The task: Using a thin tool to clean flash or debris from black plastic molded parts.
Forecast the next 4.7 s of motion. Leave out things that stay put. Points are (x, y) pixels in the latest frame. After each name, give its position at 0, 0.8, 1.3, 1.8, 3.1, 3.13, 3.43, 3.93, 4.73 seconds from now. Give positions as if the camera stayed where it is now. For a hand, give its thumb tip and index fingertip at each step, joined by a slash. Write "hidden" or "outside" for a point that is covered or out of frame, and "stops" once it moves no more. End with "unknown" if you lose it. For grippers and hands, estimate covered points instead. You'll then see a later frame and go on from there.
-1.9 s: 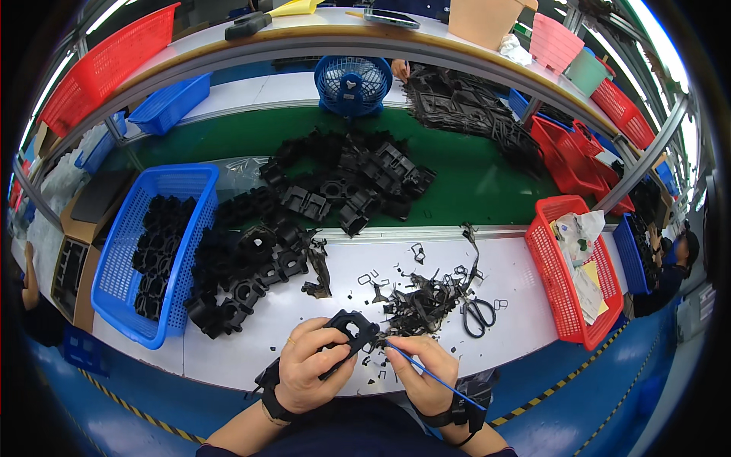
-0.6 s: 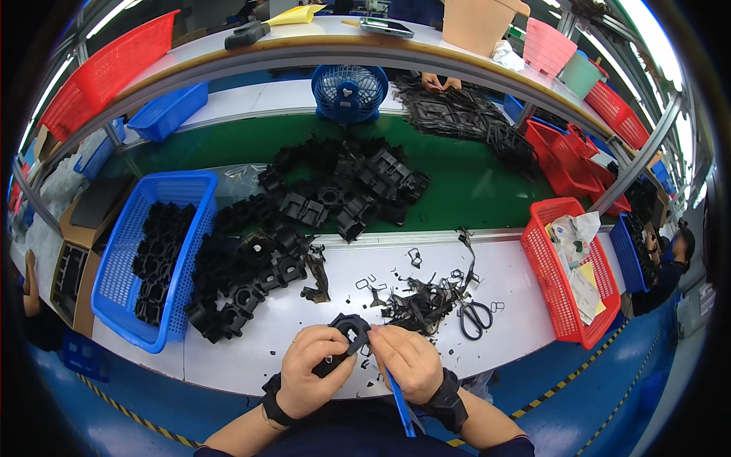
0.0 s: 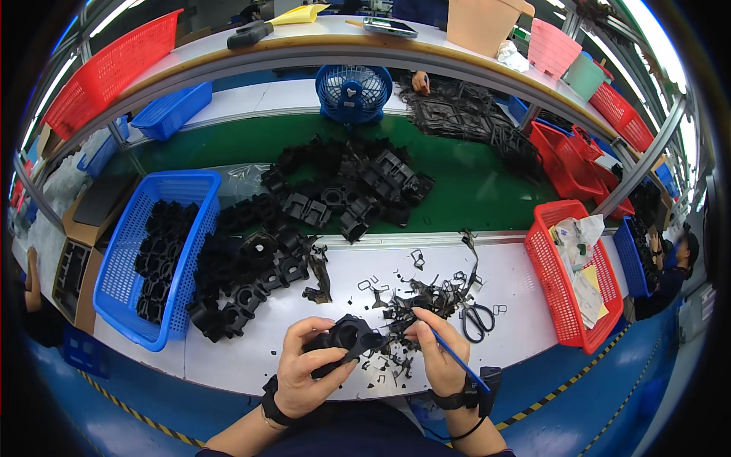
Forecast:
thin blue trimming tool: (455, 356) (446, 369) (417, 384) (419, 384) (444, 373) (443, 376) (432, 390) (420, 395) (394, 381)
black two-hole molded part: (343, 343) (365, 341) (347, 327) (334, 313) (354, 323) (354, 323) (353, 332) (352, 335) (341, 307)
left hand: (351, 366)/(345, 353) (363, 367)/(329, 317) (345, 349)/(313, 289) (315, 324)/(317, 274) (329, 326)/(348, 293) (329, 328)/(347, 293) (328, 341)/(341, 299) (335, 357)/(335, 302) (314, 312)/(329, 286)
right hand: (420, 326)/(418, 309) (411, 337)/(402, 324) (386, 354)/(383, 338) (378, 354)/(378, 331) (394, 354)/(400, 341) (392, 356)/(398, 343) (379, 363)/(385, 349) (374, 364)/(378, 350) (383, 319)/(384, 304)

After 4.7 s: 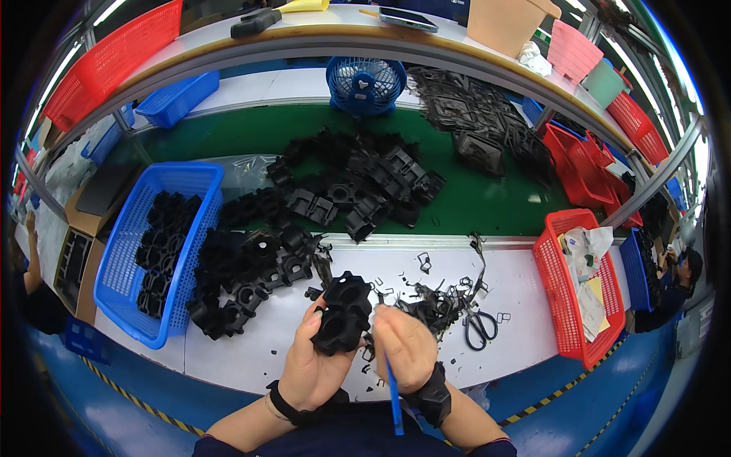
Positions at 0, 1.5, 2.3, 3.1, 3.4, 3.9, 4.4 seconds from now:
thin blue trimming tool: (393, 391) (445, 374) (450, 382) (413, 398) (455, 334) (472, 342) (431, 376)
black two-hole molded part: (343, 313) (364, 321) (363, 342) (366, 338) (367, 336) (361, 325) (365, 331)
left hand: (315, 319)/(331, 291) (315, 310)/(358, 311) (330, 330)/(371, 343) (334, 331)/(363, 338) (338, 326)/(368, 333) (330, 317)/(358, 332) (331, 324)/(365, 327)
right hand: (385, 327)/(387, 313) (414, 337)/(417, 317) (391, 361)/(394, 344) (387, 350)/(392, 332) (438, 301)/(442, 290) (429, 326)/(429, 314) (377, 368)/(372, 353)

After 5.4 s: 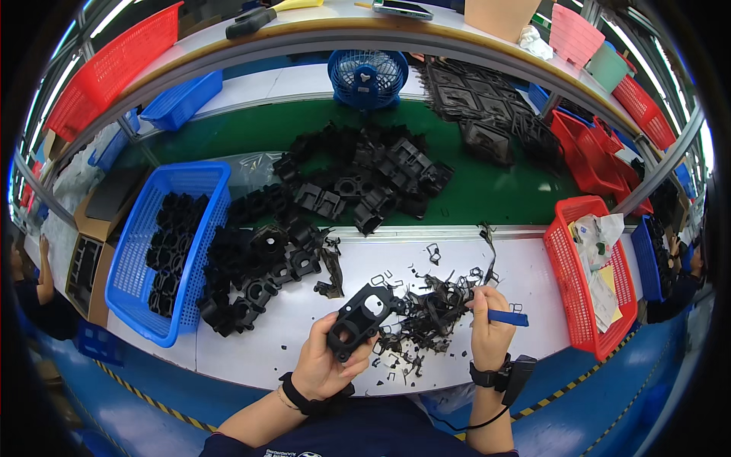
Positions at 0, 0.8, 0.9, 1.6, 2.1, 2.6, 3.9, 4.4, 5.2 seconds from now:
thin blue trimming tool: (503, 316) (464, 335) (460, 333) (487, 306) (458, 302) (431, 299) hidden (447, 289) (440, 289)
black two-hole molded part: (361, 321) (364, 321) (362, 322) (122, 270) (149, 286) (139, 290) stops
pair of black molded parts: hidden hidden hidden (157, 253) (157, 253) (157, 253) (172, 251) (170, 252) (126, 228)
left hand: (331, 311)/(368, 324) (364, 349)/(339, 327) (362, 349)/(336, 327) (129, 289)/(122, 283) (148, 304)/(147, 298) (146, 279)/(145, 275) (160, 254)/(168, 244) (168, 254)/(169, 245) (127, 240)/(133, 222)
right hand: (477, 297)/(472, 300) (415, 329)/(412, 321) (409, 330)/(406, 319) (455, 294)/(441, 298) (430, 291)/(419, 302) (435, 286)/(426, 288) (421, 296)/(414, 306) (422, 299)/(417, 307) (417, 301)/(412, 308)

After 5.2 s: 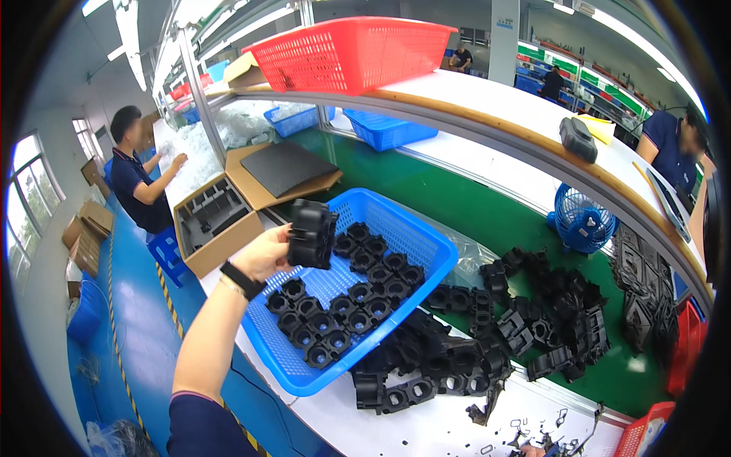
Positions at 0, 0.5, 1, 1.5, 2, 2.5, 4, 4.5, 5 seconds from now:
pair of black molded parts: (312, 234) (284, 267) (283, 273) (310, 259) (338, 269) (339, 272) hidden (335, 267) (335, 267)
pair of black molded parts: (364, 306) (364, 306) (364, 306) (364, 306) (364, 306) (364, 306) (352, 270) (368, 304) (367, 308)
left hand: (305, 246)/(319, 229) (271, 290)/(301, 235) (257, 284)/(294, 231) (301, 271)/(325, 241) (325, 277)/(332, 259) (336, 283)/(337, 264) (331, 281)/(352, 262) (354, 307)/(359, 293) (355, 311)/(364, 295)

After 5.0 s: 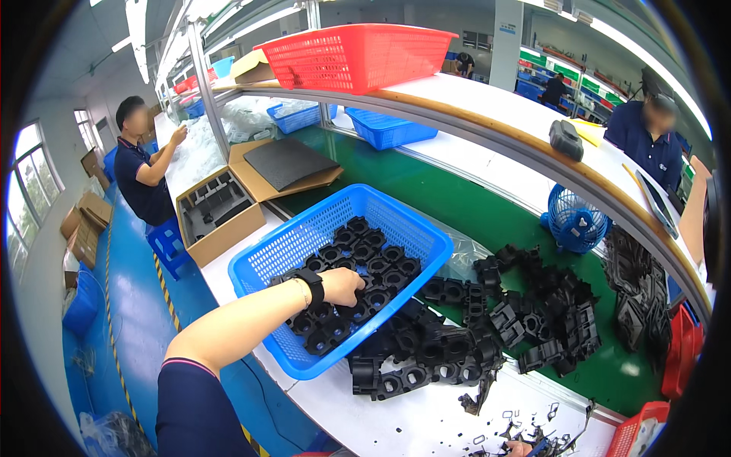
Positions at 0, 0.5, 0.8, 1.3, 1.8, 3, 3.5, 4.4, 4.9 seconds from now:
pair of black molded parts: (393, 267) (393, 267) (401, 265) (378, 216) (372, 245) (399, 258) (396, 264) stops
pair of black molded parts: (321, 329) (321, 329) (321, 329) (321, 329) (321, 329) (321, 329) (321, 329) (329, 310) (295, 300)
left hand: (350, 302)/(359, 287) (383, 268)/(378, 259) (387, 263)/(389, 254) (347, 213)/(378, 203) (331, 261)/(377, 207) (384, 261)/(388, 244) (374, 270)/(366, 263) (313, 311)/(322, 297) (259, 314)/(298, 279)

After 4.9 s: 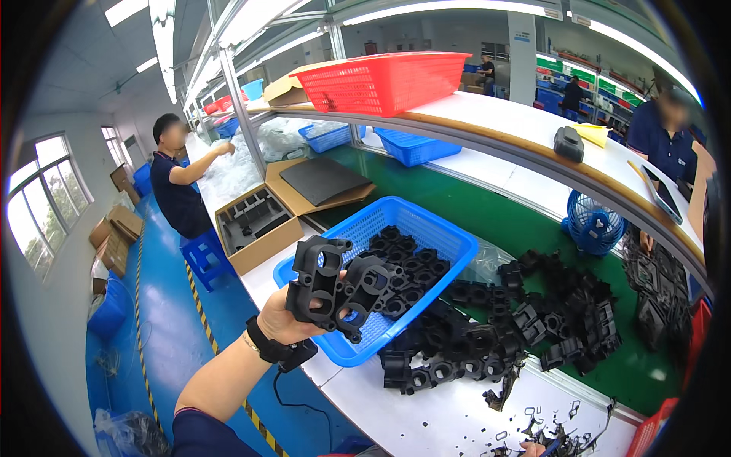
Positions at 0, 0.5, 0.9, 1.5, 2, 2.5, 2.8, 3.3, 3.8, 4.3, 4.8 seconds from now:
thin blue trimming tool: (551, 448) (553, 449) (555, 452) (558, 453) outside outside outside outside outside outside outside
pair of black molded parts: (339, 289) (339, 289) (358, 293) (364, 328) (362, 329) (355, 327) hidden hidden hidden hidden hidden
black two-hole molded part: (395, 368) (395, 368) (395, 368) (395, 368) (395, 368) (395, 368) (395, 368) (400, 364) (447, 375) (524, 444) outside
left hand: (306, 303)/(341, 274) (309, 298)/(341, 268) (337, 310)/(358, 282) (351, 335)/(364, 315) (360, 336)/(361, 316) (356, 339)/(351, 327) (393, 351)/(387, 346) (412, 383)/(415, 356) (446, 390)/(442, 366) (505, 437)/(527, 428) outside/(525, 441)
right hand: (529, 448)/(520, 451) (530, 452)/(522, 450) (534, 451)/(523, 451) (535, 455)/(526, 455) (538, 456)/(528, 456) outside outside outside outside outside/(534, 456) outside

